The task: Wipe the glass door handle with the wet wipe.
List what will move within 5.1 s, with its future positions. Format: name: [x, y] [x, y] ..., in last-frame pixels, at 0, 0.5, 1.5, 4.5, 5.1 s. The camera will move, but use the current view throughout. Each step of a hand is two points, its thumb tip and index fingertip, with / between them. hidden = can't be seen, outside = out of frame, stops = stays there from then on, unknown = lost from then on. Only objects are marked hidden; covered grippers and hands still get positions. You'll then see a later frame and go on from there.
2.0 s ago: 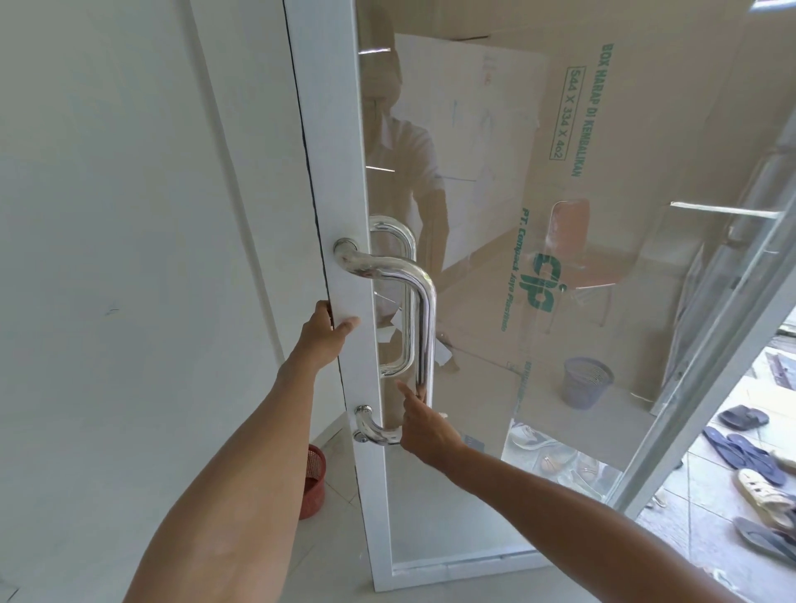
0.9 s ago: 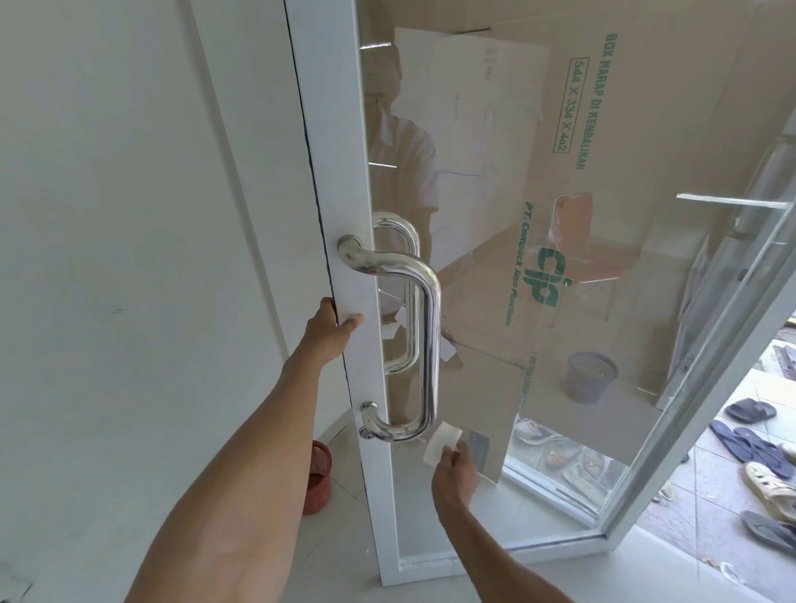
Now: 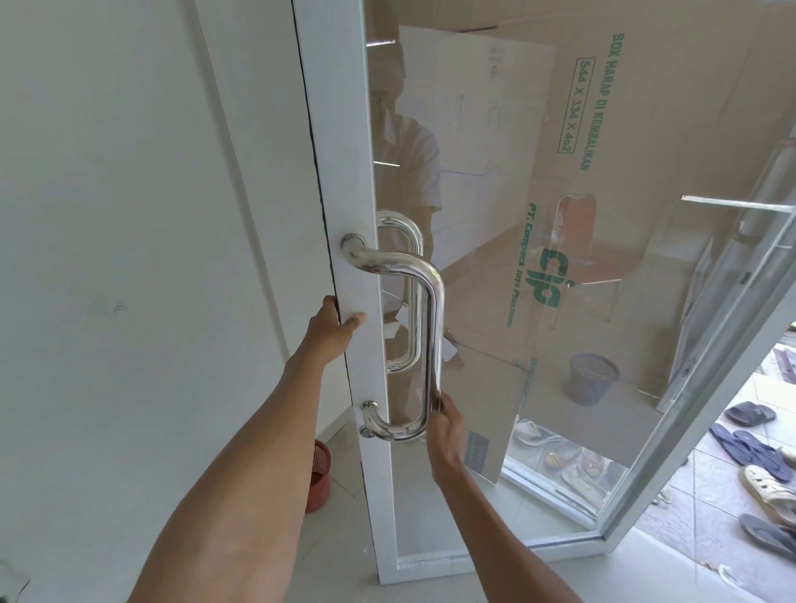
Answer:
right hand: [437, 416]/[420, 405] [437, 422]/[421, 394] [406, 430]/[425, 439] [351, 295]/[380, 237] [375, 326]/[434, 290]

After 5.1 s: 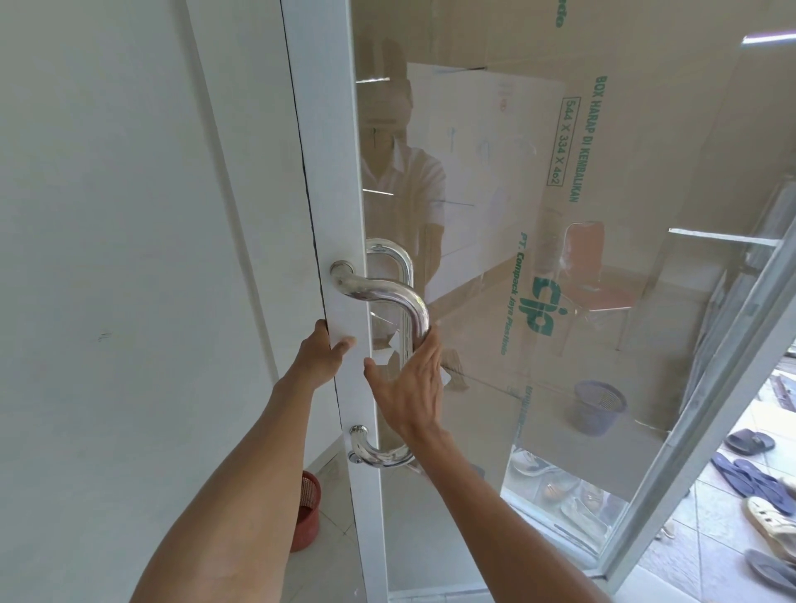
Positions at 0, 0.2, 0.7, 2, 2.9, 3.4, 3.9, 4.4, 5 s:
white wet wipe: hidden hidden [404, 443] hidden [359, 438] [358, 436] [366, 431] [394, 449] [402, 340]
right hand: [364, 361]/[424, 324] [375, 391]/[412, 377] [390, 456]/[407, 442] [339, 492]/[360, 441] [342, 487]/[359, 436] [356, 475]/[356, 426] [363, 484]/[365, 427] [400, 493]/[391, 442] [372, 397]/[419, 335]

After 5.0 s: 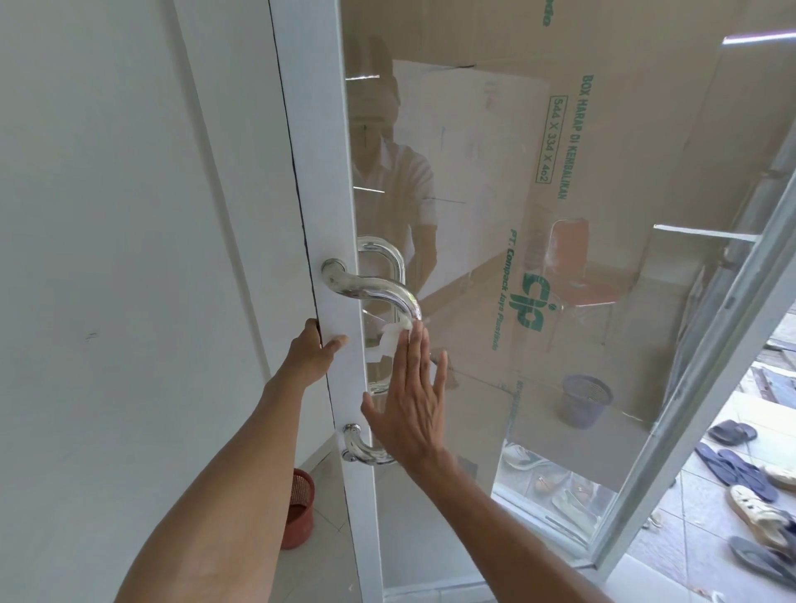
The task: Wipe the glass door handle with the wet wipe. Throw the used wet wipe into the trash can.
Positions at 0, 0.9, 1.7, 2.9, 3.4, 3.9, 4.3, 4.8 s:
white wet wipe: [394, 336] [417, 409] hidden [314, 273] [277, 336] [206, 319] [207, 326] [224, 357]
left hand: [344, 334]/[325, 329] [342, 330]/[325, 326] [342, 330]/[325, 324] [340, 324]/[329, 324] [305, 333]/[300, 328] [204, 327]/[213, 310] [203, 329]/[211, 325] [217, 355]/[223, 357]
right hand: [365, 392]/[411, 330] [389, 414]/[399, 403] [409, 412]/[397, 412] [333, 282]/[330, 251] [290, 315]/[278, 302] [236, 325]/[217, 314] [214, 318]/[218, 326] [229, 348]/[231, 354]

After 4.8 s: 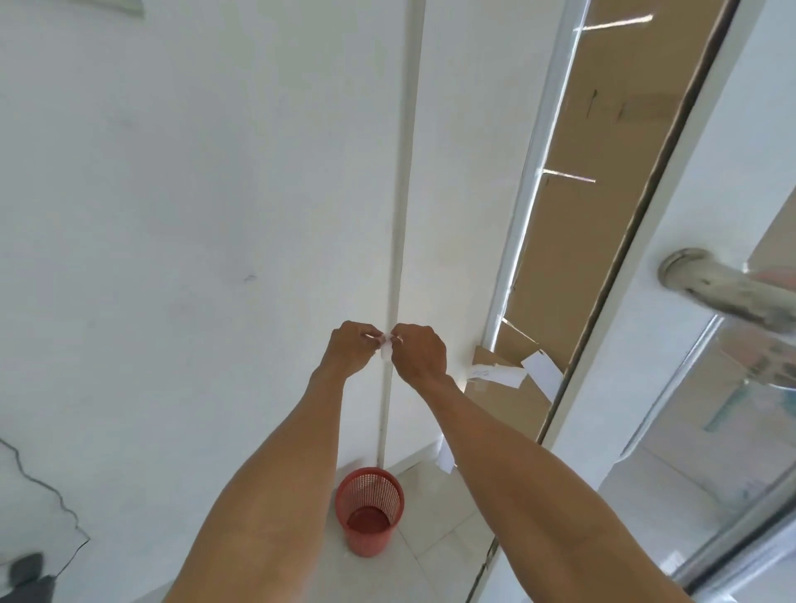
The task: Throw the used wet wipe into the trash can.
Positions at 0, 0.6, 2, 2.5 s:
white wet wipe: [387, 347] [378, 484] [366, 533] [375, 537]
left hand: [381, 342]/[385, 346] [372, 487]/[377, 488] [376, 545]/[373, 517] [372, 536]/[364, 514]
right hand: [397, 337]/[394, 344] [393, 484]/[385, 480] [378, 552]/[375, 523] [373, 554]/[374, 527]

